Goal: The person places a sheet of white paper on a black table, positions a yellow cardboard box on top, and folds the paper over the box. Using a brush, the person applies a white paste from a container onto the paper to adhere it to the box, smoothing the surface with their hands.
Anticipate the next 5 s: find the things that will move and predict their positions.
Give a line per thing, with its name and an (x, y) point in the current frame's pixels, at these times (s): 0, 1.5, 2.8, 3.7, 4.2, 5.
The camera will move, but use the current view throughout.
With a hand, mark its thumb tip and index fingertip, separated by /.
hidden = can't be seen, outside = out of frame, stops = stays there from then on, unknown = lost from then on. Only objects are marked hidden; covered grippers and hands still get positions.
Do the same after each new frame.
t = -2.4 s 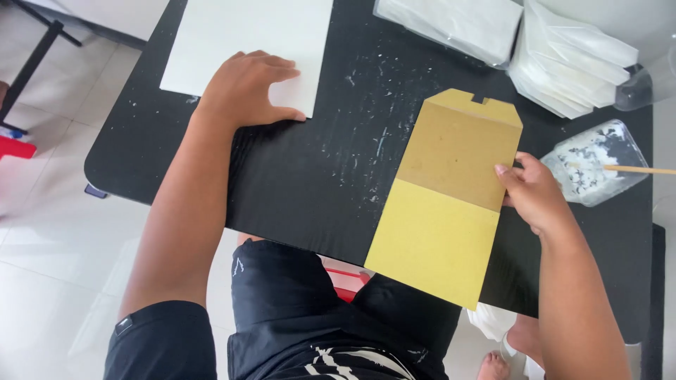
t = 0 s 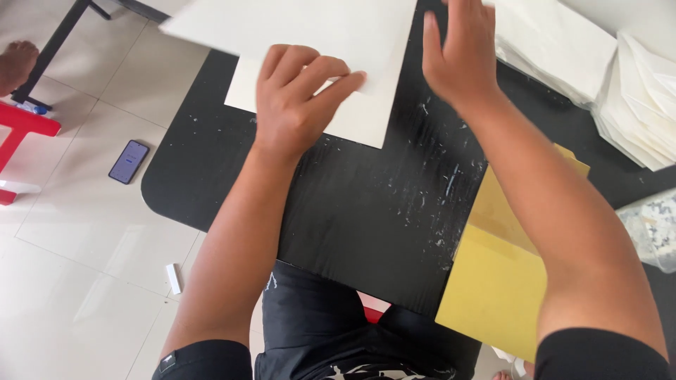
yellow cardboard box template: (502, 253) (502, 253) (502, 253) (517, 255) (540, 337) (556, 256)
white paper sheet: (306, 21) (546, 217) (578, 171) outside outside (556, 256)

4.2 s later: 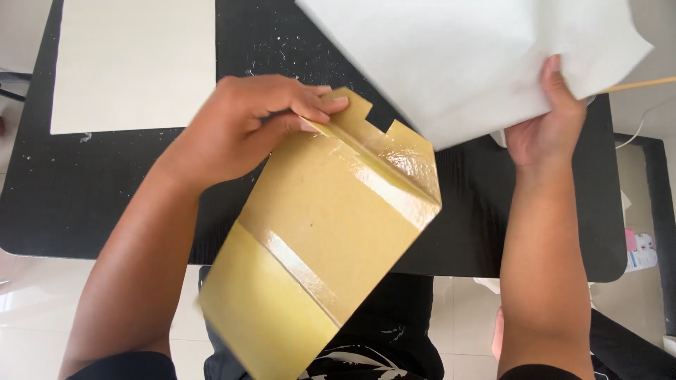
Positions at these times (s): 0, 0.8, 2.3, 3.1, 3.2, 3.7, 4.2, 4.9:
yellow cardboard box template: (312, 245) (329, 157) (349, 164) (346, 169) (346, 169) (350, 171) stops
white paper sheet: (475, 47) (412, 169) (412, 125) stops
left hand: (312, 117)/(322, 119) (291, 56)/(299, 57) (314, 76)/(320, 76) (322, 78)/(323, 80) (324, 79)/(324, 80) (330, 80)/(327, 78) (332, 84)/(331, 79) (385, 152)/(369, 95)
right hand: (550, 58)/(553, 28) (412, 113)/(443, 67) (415, 100)/(413, 74) stops

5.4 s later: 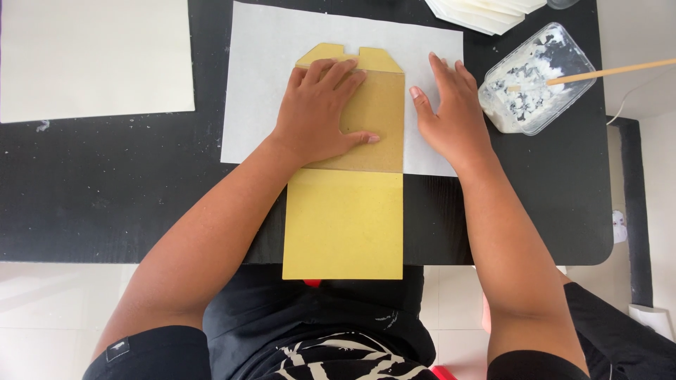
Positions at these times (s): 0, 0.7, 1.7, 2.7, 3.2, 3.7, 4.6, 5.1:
yellow cardboard box template: (345, 165) (344, 165) (342, 167) (341, 175) (339, 175) (343, 180) (347, 178) (344, 198)
white paper sheet: (410, 116) (413, 83) (265, 83) (358, 92) (358, 91) (331, 88) (354, 112) (351, 89)
left hand: (379, 139)/(361, 76) (377, 141)/(360, 77) (370, 136)/(356, 77) (356, 114)/(347, 76) (348, 110)/(352, 70) (410, 88)/(409, 50) (408, 59)/(410, 27) (389, 160)/(407, 134)
right hand: (417, 91)/(434, 54) (420, 96)/(440, 60) (390, 91)/(380, 63) (382, 186)/(397, 149) (384, 205)/(393, 165) stops

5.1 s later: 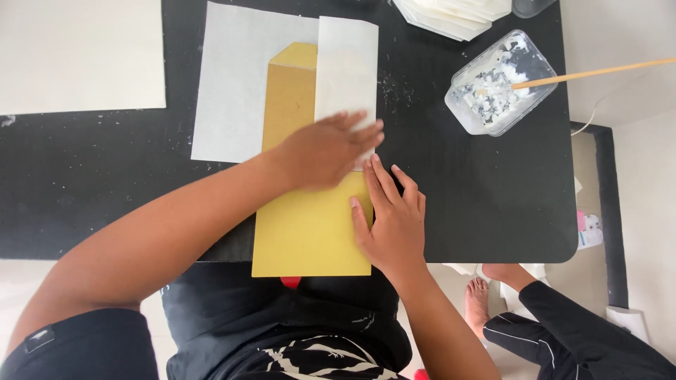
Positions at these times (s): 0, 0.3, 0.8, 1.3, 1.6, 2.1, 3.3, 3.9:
yellow cardboard box template: (314, 195) (314, 174) (314, 185) (313, 199) (310, 186) stops
white paper sheet: (322, 90) (322, 55) (324, 80) (316, 92) (315, 76) (317, 102) (315, 112) (323, 108)
left hand: (360, 158)/(378, 134) (375, 110)/(382, 79) (360, 145)/(378, 117) (332, 185)/(346, 173) (317, 136)/(312, 130) (258, 82)/(221, 44) (251, 47)/(233, 68) (314, 73)/(302, 94)
right hand: (354, 203)/(365, 167) (355, 202)/(365, 167) (361, 200)/(364, 168) (330, 86)/(332, 53) (317, 84)/(320, 47) (318, 84)/(319, 47) (317, 84)/(319, 47) (326, 81)/(325, 47)

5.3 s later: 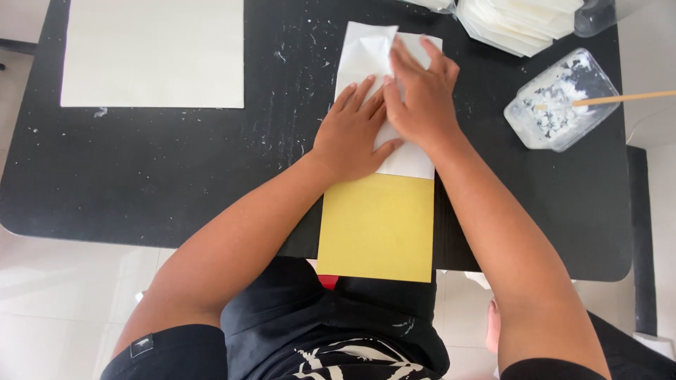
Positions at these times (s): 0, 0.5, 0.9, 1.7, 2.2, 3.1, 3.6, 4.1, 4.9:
yellow cardboard box template: (378, 195) (378, 195) (378, 195) (378, 195) (378, 195) (378, 195) (378, 195) (385, 193) (437, 208)
white paper sheet: (384, 103) (395, 98) (395, 97) (392, 97) (391, 96) (392, 86) (387, 102) (392, 105) (445, 120)
left hand: (401, 139)/(398, 88) (394, 136)/(396, 97) (399, 137)/(394, 92) (399, 139)/(395, 96) (398, 139)/(392, 98) (396, 138)/(395, 94) (399, 139)/(394, 93) (399, 127)/(400, 91) (443, 156)/(443, 104)
right hand: (391, 75)/(394, 50) (332, 88)/(340, 68) (323, 58)/(342, 32) (331, 56)/(350, 28) (325, 44)/(343, 21) (323, 75)/(343, 52) (346, 54)/(359, 43) (412, 259)/(392, 251) (473, 210)/(482, 182)

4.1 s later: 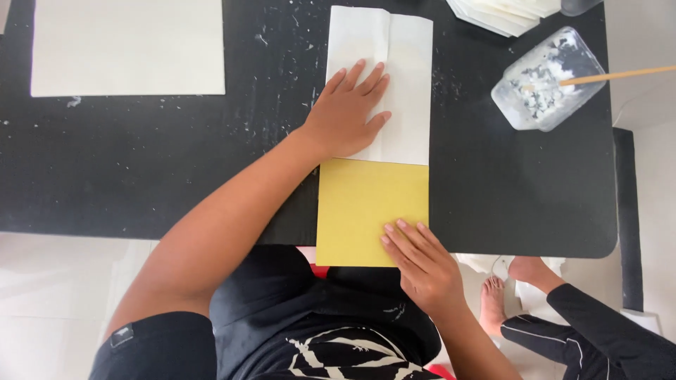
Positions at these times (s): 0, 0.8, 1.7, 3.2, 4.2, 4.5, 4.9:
yellow cardboard box template: (374, 179) (429, 193) (427, 209) (430, 187) (432, 179) stops
white paper sheet: (378, 89) (433, 102) stops
wooden-handled brush: (607, 76) (607, 76) (607, 76) (607, 76) (656, 60) (661, 65) (661, 69)
left hand: (386, 111)/(386, 73) (432, 140)/(431, 86) (436, 196)/(449, 150) (439, 179)/(437, 141) (438, 177)/(443, 136) stops
right hand: (403, 244)/(383, 237) (463, 192)/(471, 163) (443, 186)/(453, 155) (551, 99)/(542, 123) (665, 39)/(656, 47) (674, 41)/(664, 46) (674, 46)/(659, 48)

